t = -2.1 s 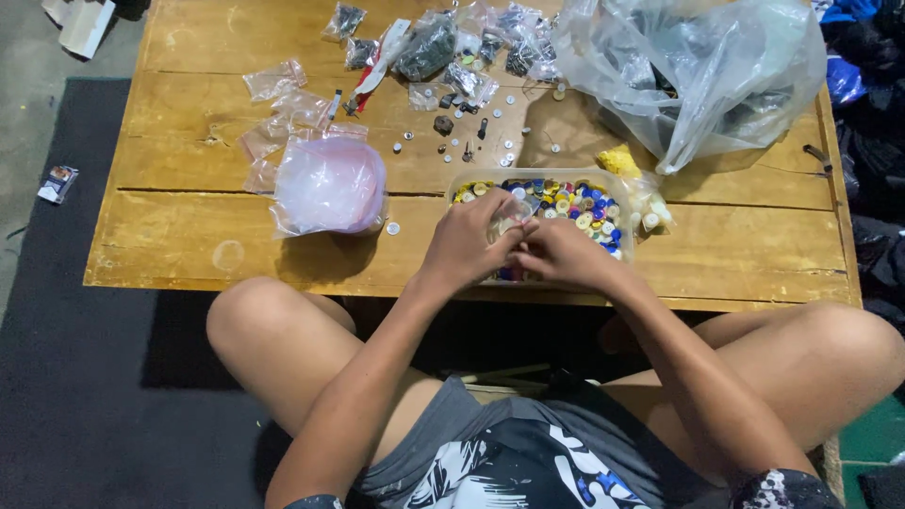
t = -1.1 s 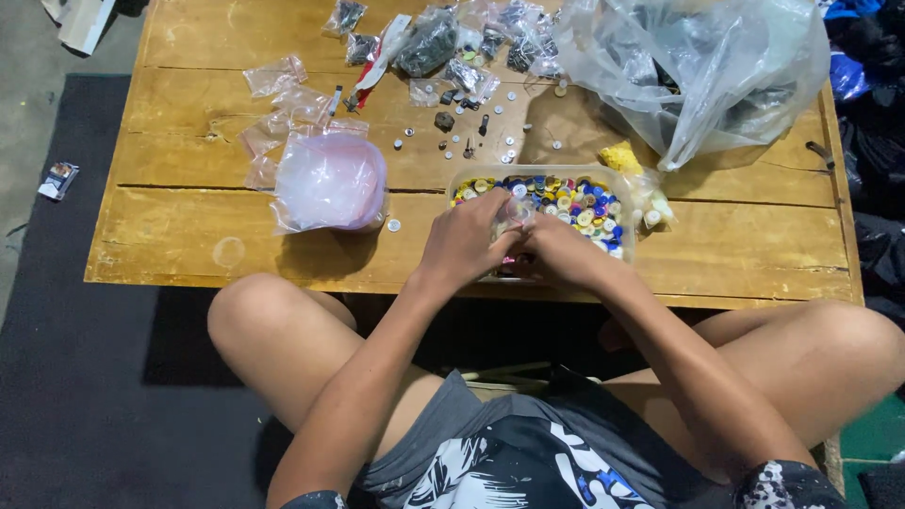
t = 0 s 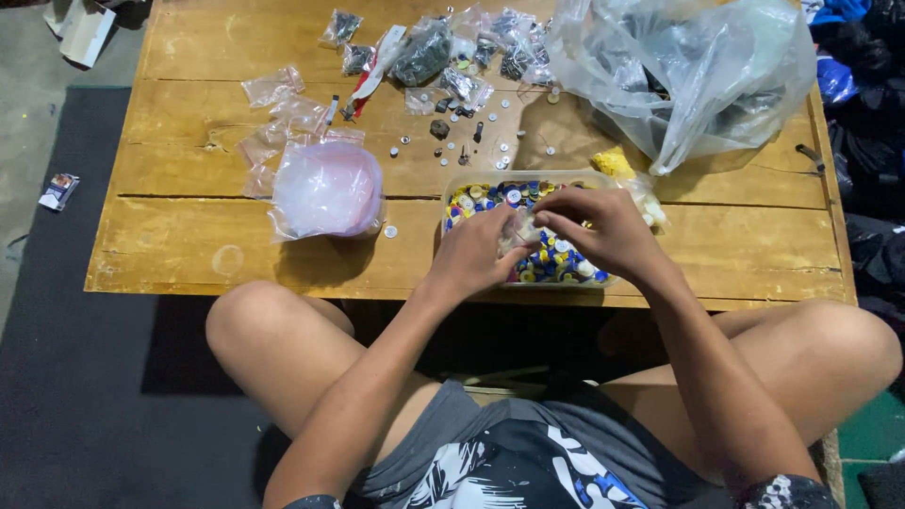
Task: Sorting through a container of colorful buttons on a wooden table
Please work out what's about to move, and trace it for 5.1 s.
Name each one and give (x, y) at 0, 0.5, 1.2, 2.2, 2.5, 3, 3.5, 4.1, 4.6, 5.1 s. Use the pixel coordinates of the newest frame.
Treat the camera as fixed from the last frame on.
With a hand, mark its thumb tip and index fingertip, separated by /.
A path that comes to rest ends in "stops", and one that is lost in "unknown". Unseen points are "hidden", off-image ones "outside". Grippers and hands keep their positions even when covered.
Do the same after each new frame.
small clear zip bag of cream buttons: (519, 232) (523, 239) (518, 235) (494, 212) (493, 211) (514, 219) (520, 228) stops
left hand: (521, 256)/(515, 228) (546, 265)/(538, 230) (533, 253)/(533, 230) (528, 219)/(505, 197) (524, 208)/(497, 190) (525, 235)/(516, 207) (527, 242)/(525, 222) stops
right hand: (540, 219)/(531, 211) (549, 229)/(537, 225) (543, 231)/(531, 221) (573, 207)/(562, 189) (544, 217)/(537, 201) (550, 209)/(544, 194) (577, 192)/(570, 173) (548, 251)/(541, 227) (574, 207)/(567, 196) (547, 224)/(542, 209)

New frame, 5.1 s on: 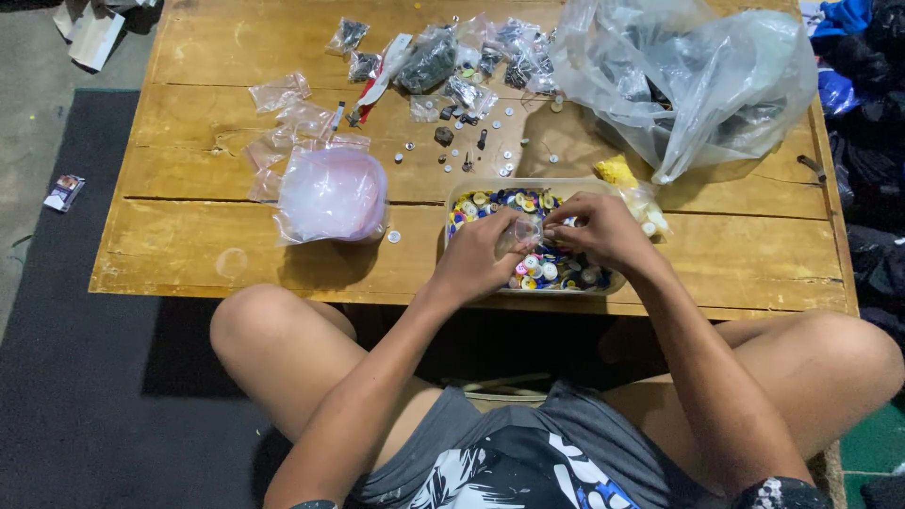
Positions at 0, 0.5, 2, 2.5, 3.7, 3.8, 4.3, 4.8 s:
left hand: (531, 251)/(528, 230) (530, 265)/(530, 227) (526, 264)/(526, 233) (525, 265)/(533, 231) (526, 244)/(528, 222) (519, 239)/(527, 220) (529, 255)/(520, 236) (536, 270)/(526, 236)
right hand: (550, 234)/(545, 219) (546, 237)/(541, 221) (541, 231)/(531, 226) (536, 246)/(531, 228) (560, 245)/(554, 230) (553, 252)/(548, 240) (561, 221)/(554, 209) (540, 250)/(531, 241)

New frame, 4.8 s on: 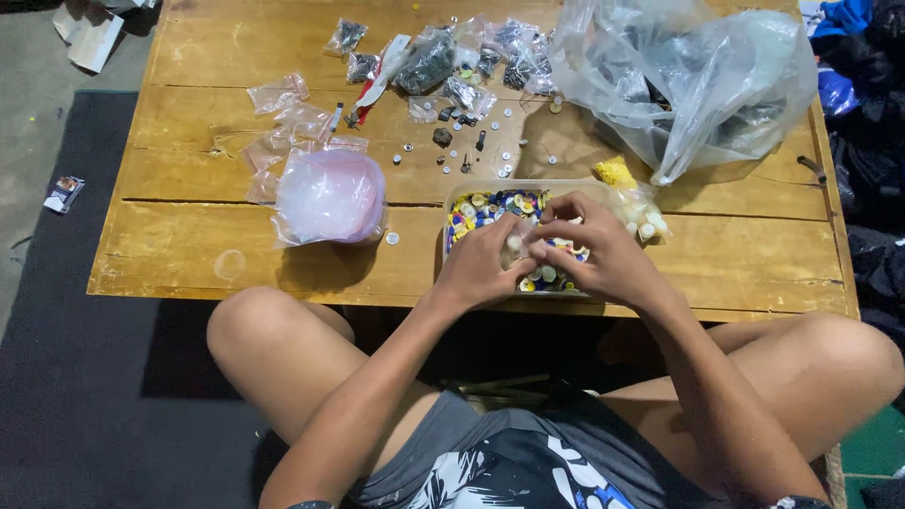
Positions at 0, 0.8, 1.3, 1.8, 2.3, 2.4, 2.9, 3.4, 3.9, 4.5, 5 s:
small clear zip bag of cream buttons: (519, 243) (521, 237) (520, 236) (522, 238) (514, 228) (514, 222) (509, 222) (518, 233) (516, 235) (504, 224) (501, 222)
left hand: (534, 269)/(524, 235) (533, 252)/(535, 220) (527, 257)/(538, 223) (531, 255)/(539, 221) (524, 246)/(529, 229) (526, 234)/(522, 222) (525, 233)/(518, 218) (529, 252)/(521, 231) (522, 262)/(529, 226) (509, 236)/(516, 223) (521, 227)/(509, 208)
right hand: (537, 249)/(528, 240) (544, 239)/(540, 232) (536, 247)/(528, 232) (533, 247)/(525, 227) (567, 211)/(556, 197) (567, 214)/(560, 201) (535, 235)/(540, 217) (557, 206)/(550, 196) (528, 246)/(519, 237) (563, 209)/(560, 196) (546, 224)/(543, 211)

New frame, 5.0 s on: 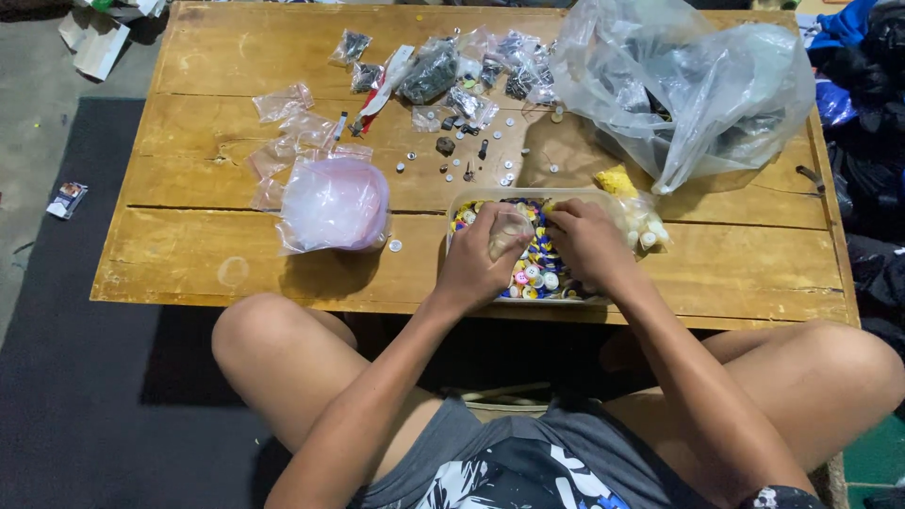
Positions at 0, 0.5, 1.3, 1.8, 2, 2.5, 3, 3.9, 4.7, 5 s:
small clear zip bag of cream buttons: (509, 232) (514, 235) (520, 243) (531, 250) (529, 249) (529, 252) (525, 246) (532, 253) (535, 253) (523, 244)
left hand: (528, 237)/(517, 218) (529, 247)/(524, 226) (535, 255)/(533, 239) (544, 268)/(541, 242) (544, 272)/(538, 243) (546, 271)/(545, 242) (549, 255)/(534, 242) (543, 279)/(547, 244) (542, 276)/(544, 242) (526, 264)/(529, 237)
right hand: (551, 233)/(549, 220) (553, 248)/(553, 241) (562, 221)/(553, 216) (561, 232)/(547, 228) (544, 262)/(534, 249) (542, 268)/(526, 253) (575, 252)/(566, 244) (556, 240)/(547, 231) (555, 248)/(538, 238) (586, 235)/(580, 226)

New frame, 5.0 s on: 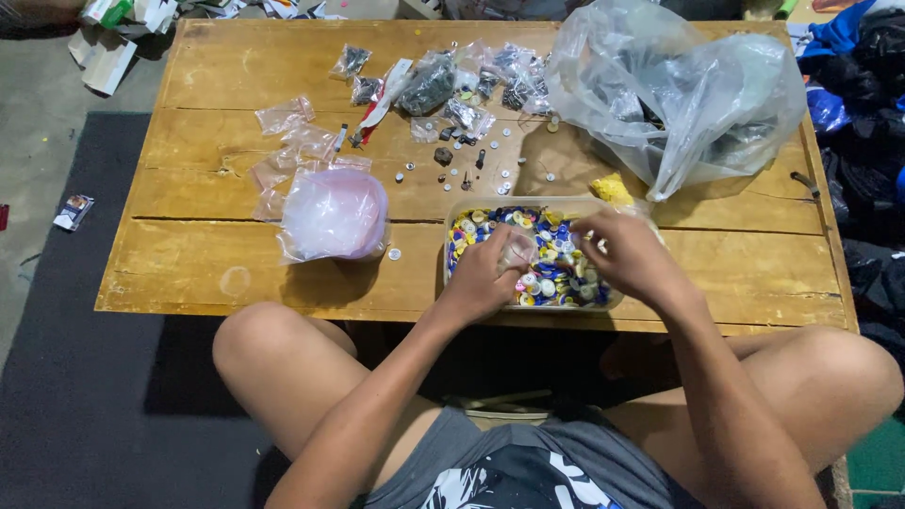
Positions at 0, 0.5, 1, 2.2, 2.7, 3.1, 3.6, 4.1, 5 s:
small clear zip bag of cream buttons: (516, 252) (518, 258) (526, 271) (515, 251) (514, 252) (518, 259) stops
left hand: (520, 271)/(522, 245) (518, 278)/(525, 256) (534, 291)/(528, 266) (522, 266)/(522, 241) (530, 266)/(528, 249) (534, 279)/(529, 252) (540, 282)/(531, 250) (532, 271)/(541, 237) (535, 277)/(539, 237)
right hand: (578, 242)/(572, 233) (555, 263)/(543, 258) (543, 261)/(534, 256) (559, 262)/(550, 256) (557, 264)/(557, 255) (557, 241)/(548, 225) (531, 274)/(523, 259) (542, 255)/(535, 244) (539, 262)/(519, 246)

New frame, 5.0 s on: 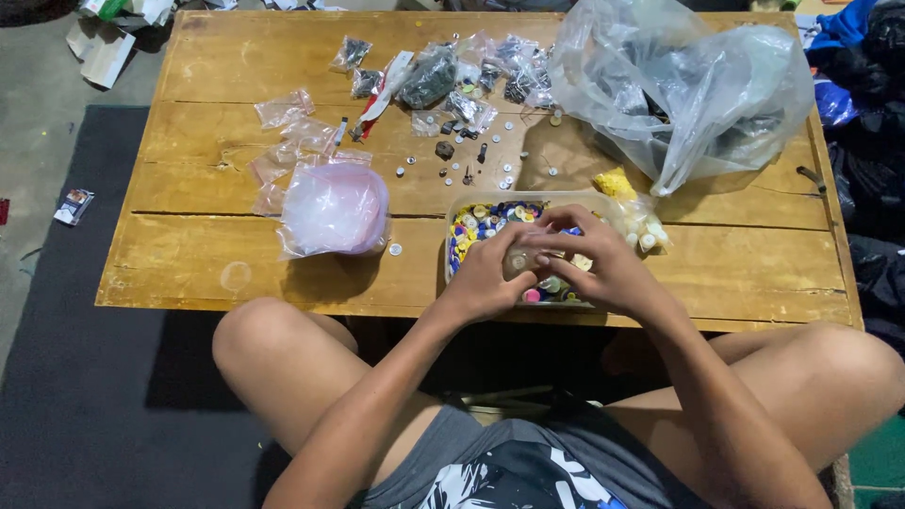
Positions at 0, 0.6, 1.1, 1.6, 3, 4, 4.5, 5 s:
small clear zip bag of cream buttons: (525, 257) (522, 250) (513, 247) (485, 257) (528, 256) (485, 227) (505, 240) (519, 252)
left hand: (538, 273)/(542, 232) (540, 258)/(537, 239) (532, 258)/(530, 241) (504, 263)/(501, 246) (545, 270)/(540, 248) (512, 231)/(507, 223) (534, 238)/(512, 224) (545, 265)/(528, 244)
right hand: (542, 259)/(522, 242) (568, 251)/(560, 227) (559, 250)/(547, 232) (560, 248)/(548, 237) (563, 228)/(550, 222) (394, 409)/(366, 370) (565, 266)/(561, 258) (575, 244)/(564, 237)

